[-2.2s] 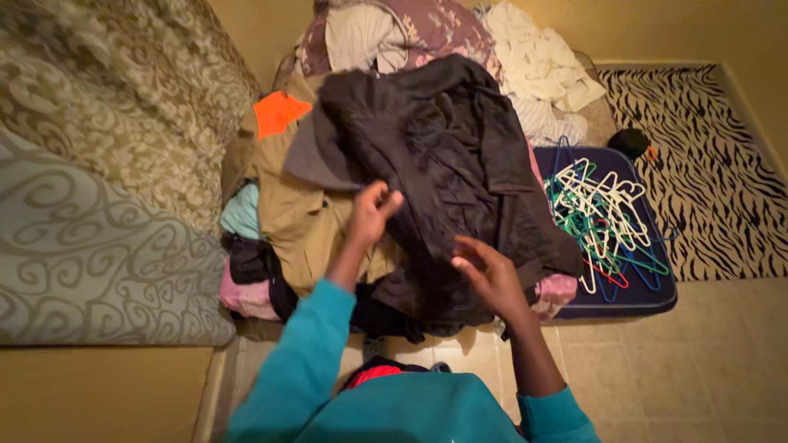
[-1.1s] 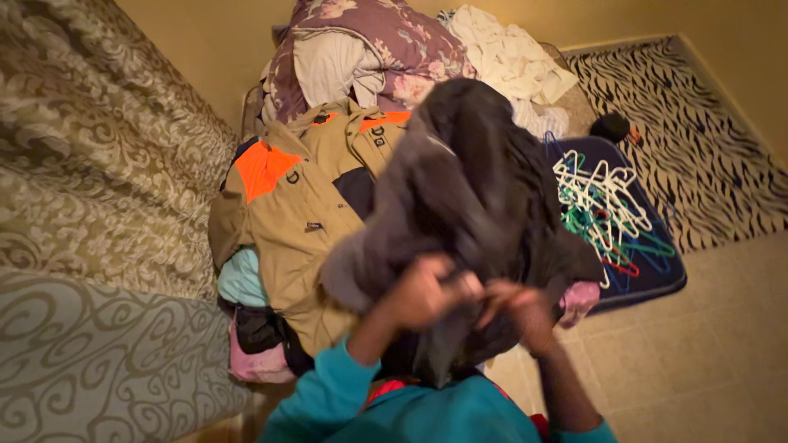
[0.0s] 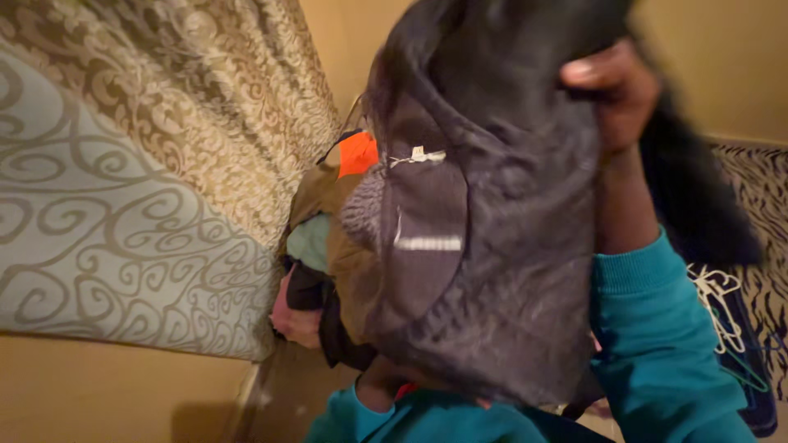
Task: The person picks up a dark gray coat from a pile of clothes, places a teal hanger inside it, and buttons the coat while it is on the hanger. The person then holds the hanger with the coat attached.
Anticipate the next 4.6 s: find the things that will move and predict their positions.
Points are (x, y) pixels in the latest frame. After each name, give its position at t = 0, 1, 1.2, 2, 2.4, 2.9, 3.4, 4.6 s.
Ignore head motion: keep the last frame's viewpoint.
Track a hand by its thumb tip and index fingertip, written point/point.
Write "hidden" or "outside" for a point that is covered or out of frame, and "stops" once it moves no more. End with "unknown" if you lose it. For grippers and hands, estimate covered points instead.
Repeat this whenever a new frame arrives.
dark gray coat with fleece collar: (499, 209) (465, 237) (474, 239) (489, 256) (504, 256) (471, 235) (477, 256) (492, 238)
left hand: (475, 369)/(488, 338) (480, 264)/(478, 235) (497, 303)/(505, 269) (479, 231)/(481, 215) (391, 223)/(392, 204) (394, 213)/(389, 195) (431, 272)/(430, 235) (481, 236)/(483, 233)
right hand: (575, 83)/(567, 86) (494, 325)/(540, 262) (492, 294)/(541, 243) (539, 417)/(561, 372) (701, 178)/(720, 151) (556, 131)/(583, 102) (447, 245)/(455, 226) (421, 257)/(417, 242)

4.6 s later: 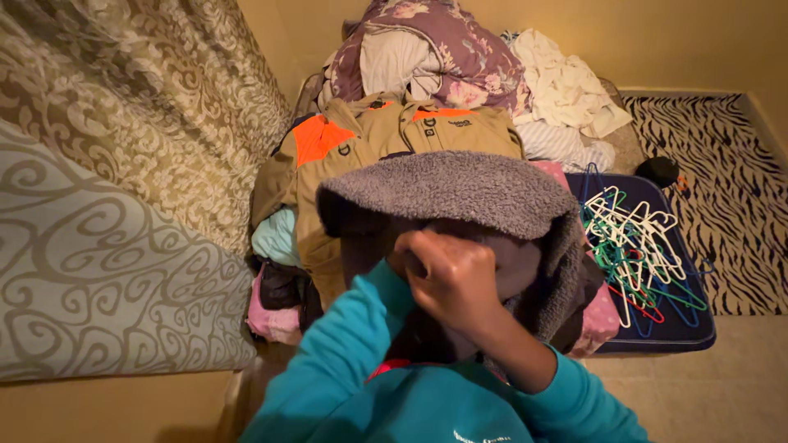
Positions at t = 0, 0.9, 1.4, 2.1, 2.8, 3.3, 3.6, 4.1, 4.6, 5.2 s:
dark gray coat with fleece collar: (474, 228) (456, 243) (437, 264) (504, 190) (494, 216) (502, 225) (505, 230) (493, 238) (491, 224) (502, 227)
left hand: (459, 224)/(459, 220) (422, 213)/(403, 198) (454, 257)/(464, 246) (302, 217)/(301, 200) (455, 293)/(460, 273) (477, 275)/(484, 272) (480, 249)/(486, 240) (477, 285)/(486, 267) (269, 224)/(279, 221) (385, 266)/(395, 258)
right hand: (407, 264)/(401, 249) (379, 370)/(370, 367) (517, 248)/(514, 228) outside (453, 264)/(474, 240) (467, 252)/(483, 249) (441, 280)/(453, 272) (524, 194)/(526, 193) (554, 159)/(549, 155) (423, 258)/(417, 232)

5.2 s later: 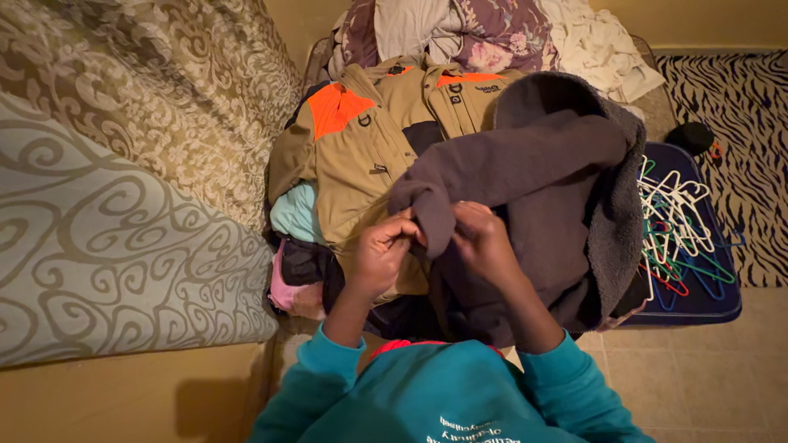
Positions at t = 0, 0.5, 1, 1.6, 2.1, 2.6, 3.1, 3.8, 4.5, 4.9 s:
dark gray coat with fleece collar: (536, 203) (531, 209) (523, 214) (529, 223) (550, 228) (639, 114) (490, 196) (516, 206) (521, 205) (508, 206)
left hand: (410, 242)/(420, 235) (416, 264)/(418, 250) (275, 211)/(277, 209) (552, 282)/(546, 280) (557, 202)/(538, 157) (388, 72)/(379, 37) (486, 209)/(486, 208) (570, 220)/(585, 221) (586, 187)/(604, 183) (508, 214)/(522, 210)
right hand: (449, 235)/(444, 208) (437, 223)/(441, 226) (437, 234)/(439, 233) (601, 256)/(655, 252) (654, 259)/(649, 259) outside (587, 152)/(574, 156) (557, 234)/(536, 223) (682, 197)/(671, 207) (668, 158)/(661, 158)

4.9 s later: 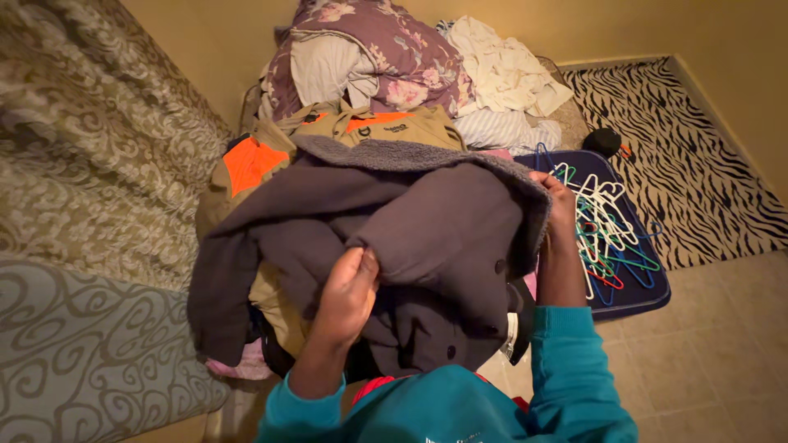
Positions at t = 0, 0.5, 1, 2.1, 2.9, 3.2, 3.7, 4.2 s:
dark gray coat with fleece collar: (388, 246) (363, 253) (367, 248) (373, 246) (405, 238) (387, 239) (371, 248) (391, 249)
left hand: (370, 261)/(387, 254) (431, 269)/(439, 272) (419, 267)/(424, 258) (420, 251)/(424, 230) (342, 338)/(349, 310) (265, 337)/(281, 301) (412, 310)/(416, 292) (445, 334)/(449, 322)
right hand: (530, 176)/(525, 176) (449, 271)/(461, 242) (424, 284)/(445, 280) (405, 337)/(415, 306) (543, 122)/(552, 109) (512, 127)/(525, 117) (429, 323)/(461, 275) (461, 336)/(479, 332)

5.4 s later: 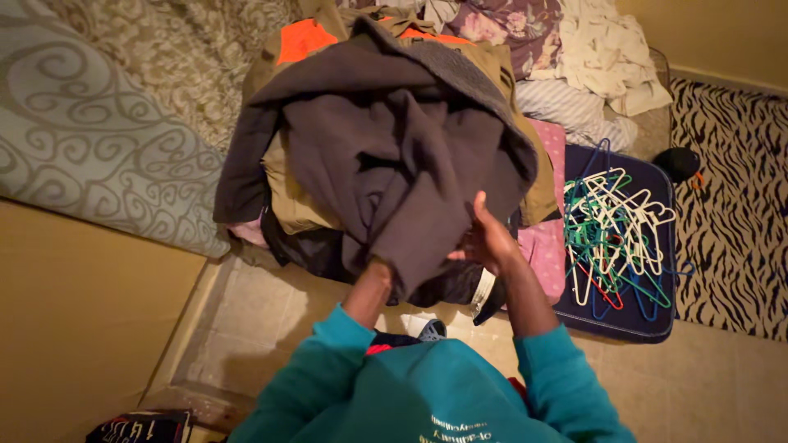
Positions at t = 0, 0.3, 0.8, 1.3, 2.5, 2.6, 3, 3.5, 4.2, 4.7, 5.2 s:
dark gray coat with fleece collar: (388, 154) (383, 153) (382, 156) (375, 154) (374, 145) (373, 146) (390, 151) (406, 164) stops
left hand: (438, 222)/(435, 194) (404, 241)/(414, 217) (288, 196)/(282, 170) (384, 224)/(392, 205) (349, 234)/(348, 236) (347, 236)/(352, 227) (295, 185)/(308, 190) (442, 221)/(449, 224) (582, 262)/(581, 264) (562, 250)/(559, 254) (581, 245)/(578, 249)
right hand: (477, 198)/(455, 206) (519, 109)/(512, 114) (471, 118)/(499, 118) (423, 214)/(418, 222) (453, 189)/(428, 191) (452, 187)/(426, 192) (452, 217)/(440, 229) (508, 275)/(516, 274) (608, 278)/(607, 281) (595, 251)/(603, 249) (598, 248)/(602, 249)

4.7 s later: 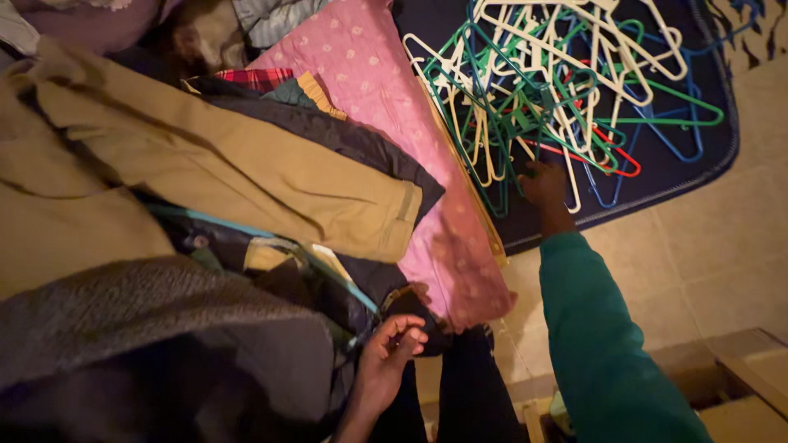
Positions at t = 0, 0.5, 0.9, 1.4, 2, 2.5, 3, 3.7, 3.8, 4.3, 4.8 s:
dark gray coat with fleece collar: (160, 369) (160, 369) (160, 369) (160, 369) outside (157, 368) outside outside outside (222, 390) (209, 375)
teal plastic hanger: (523, 123) (500, 139) (459, 200) (329, 430) outside outside (99, 442) outside outside outside outside
left hand: (416, 334)/(422, 327) (429, 326)/(435, 320) outside outside outside outside outside outside outside outside outside
right hand: (514, 172)/(524, 157) (503, 195)/(510, 191) (473, 287)/(478, 271) outside outside outside outside outside outside outside outside

